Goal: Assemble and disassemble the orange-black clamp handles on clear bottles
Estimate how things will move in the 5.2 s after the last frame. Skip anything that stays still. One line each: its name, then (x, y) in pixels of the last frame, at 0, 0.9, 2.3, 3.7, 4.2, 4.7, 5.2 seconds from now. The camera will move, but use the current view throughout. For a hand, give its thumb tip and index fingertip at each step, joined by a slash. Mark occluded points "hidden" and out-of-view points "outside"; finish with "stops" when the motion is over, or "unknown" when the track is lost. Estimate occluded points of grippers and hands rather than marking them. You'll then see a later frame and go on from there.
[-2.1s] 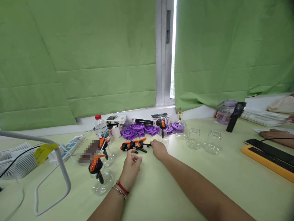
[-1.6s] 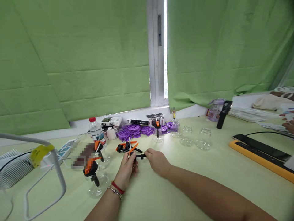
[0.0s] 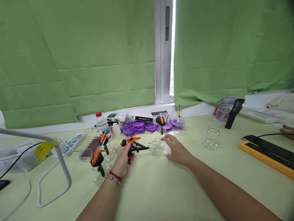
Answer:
orange-black pump handle: (135, 147) (141, 156) (141, 156) (141, 157) (142, 156) (141, 156) (140, 155)
clear bottle: (159, 147) (153, 158) (152, 154) (152, 156) (153, 155) (153, 155) (151, 152)
left hand: (130, 144)/(132, 149) (139, 148)/(141, 153) (138, 147)/(140, 154) (137, 147)/(139, 155) (138, 147)/(140, 154) (137, 147)/(139, 154) (135, 146)/(139, 153)
right hand: (171, 154)/(161, 141) (160, 165)/(152, 150) (161, 153)/(157, 141) (160, 155)/(155, 144) (163, 147)/(156, 149) (161, 149)/(157, 149) (160, 156)/(157, 140)

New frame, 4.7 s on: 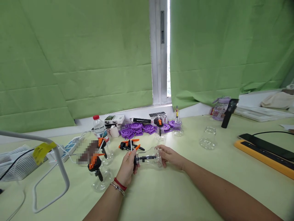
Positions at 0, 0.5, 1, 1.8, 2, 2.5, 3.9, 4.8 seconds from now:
orange-black pump handle: (140, 158) (139, 157) (140, 159) (140, 158) (141, 159) (138, 157) (140, 157) (148, 154)
clear bottle: (151, 157) (150, 154) (152, 157) (152, 158) (152, 158) (149, 155) (150, 155) (158, 153)
left hand: (136, 149)/(137, 157) (134, 148)/(138, 156) (137, 150)/(138, 157) (135, 149)/(137, 158) (137, 150)/(138, 158) (133, 148)/(137, 156) (135, 148)/(139, 157) (142, 154)/(141, 152)
right hand: (159, 150)/(155, 151) (158, 158)/(155, 141) (160, 148)/(156, 160) (159, 150)/(155, 155) (160, 147)/(158, 162) (158, 167)/(154, 144) (158, 160)/(154, 142) (162, 162)/(155, 146)

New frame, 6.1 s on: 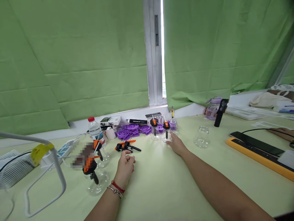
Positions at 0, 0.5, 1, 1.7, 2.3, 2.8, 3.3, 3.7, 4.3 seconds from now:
orange-black pump handle: (129, 145) (129, 145) (127, 146) (132, 160) (129, 156) (129, 158) (129, 157) (131, 156) (136, 160)
clear bottle: (202, 137) (202, 137) (202, 137) (202, 137) (199, 135) (193, 132) (184, 129) (157, 148) (149, 159)
left hand: (134, 156)/(132, 153) (134, 156)/(132, 153) (132, 156)/(129, 153) (133, 151)/(134, 155) (129, 149)/(129, 155) (128, 150)/(128, 155) (128, 151)/(127, 156) (128, 151)/(129, 154) (134, 152)/(136, 157)
right hand: (167, 141)/(170, 131) (167, 139)/(170, 131) (137, 151)/(138, 150) (147, 161)/(144, 159) (189, 140)/(208, 135) (186, 138)/(201, 134) (181, 135)/(190, 124) (170, 154)/(160, 140) (157, 167)/(150, 149)

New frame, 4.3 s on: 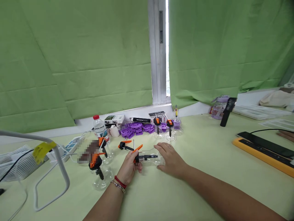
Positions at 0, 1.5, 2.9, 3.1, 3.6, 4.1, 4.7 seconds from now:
right hand: (160, 165)/(154, 147) (165, 145)/(156, 148) (159, 167)/(151, 154) (160, 166)/(155, 149) (160, 159)/(156, 144) (160, 168)/(155, 146) (161, 155)/(157, 143)

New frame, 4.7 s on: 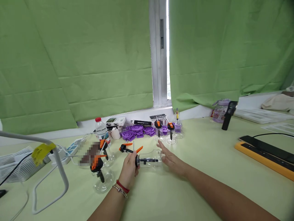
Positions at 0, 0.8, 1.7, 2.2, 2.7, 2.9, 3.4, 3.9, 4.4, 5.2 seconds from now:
orange-black pump handle: (141, 160) (143, 160) (148, 138) (146, 131) stops
orange-black pump handle: (125, 148) (125, 148) (125, 149) (142, 158) (139, 159) (140, 160) (139, 156) (137, 155) (137, 155) (143, 158)
clear bottle: (153, 160) (155, 160) (150, 148) (147, 140) stops
clear bottle: (178, 130) (178, 130) (178, 130) (178, 130) (179, 129) (179, 129) (189, 126) (163, 140) (160, 147) (154, 157)
left hand: (136, 151)/(138, 159) (138, 151)/(139, 159) (136, 160)/(136, 154) (144, 162)/(147, 157) (140, 159)/(137, 154) (143, 164)/(140, 153) (141, 162)/(138, 154) (142, 159)/(137, 152) (141, 159)/(137, 151) (148, 164)/(145, 153)
right hand: (162, 158)/(158, 146) (162, 165)/(157, 148) (149, 153)/(151, 143) (154, 142)/(153, 137) (177, 133)/(188, 129) (175, 132)/(183, 128) (181, 128)/(191, 128) (166, 143)/(168, 131) (166, 152)/(165, 138) (158, 164)/(155, 146)

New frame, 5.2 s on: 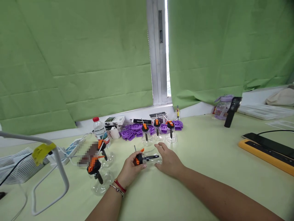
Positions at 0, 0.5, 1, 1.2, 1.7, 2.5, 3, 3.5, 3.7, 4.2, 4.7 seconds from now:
orange-black pump handle: (142, 158) (142, 157) (137, 157) (136, 158) (138, 159) (138, 157) (138, 157) (138, 158) (138, 158) stops
clear bottle: (153, 157) (151, 157) (145, 156) (147, 158) (149, 160) (147, 156) (148, 158) (149, 159) (148, 157) (149, 160) (146, 157)
left hand: (147, 165)/(144, 154) (138, 153)/(142, 153) (131, 150)/(136, 153) (132, 150)/(137, 154) (134, 151)/(138, 155) (132, 150)/(136, 153) (132, 149)/(136, 152) (134, 151)/(138, 153) (132, 151)/(137, 153) (133, 151)/(138, 153) (130, 150)/(135, 153)
right hand: (157, 164)/(154, 145) (156, 166)/(153, 143) (159, 161)/(148, 152) (157, 169)/(151, 149) (156, 158)/(152, 151) (156, 163)/(154, 142) (156, 170)/(153, 147) (159, 148)/(155, 164) (156, 161)/(154, 143) (156, 162)/(152, 152) (156, 169)/(149, 149)

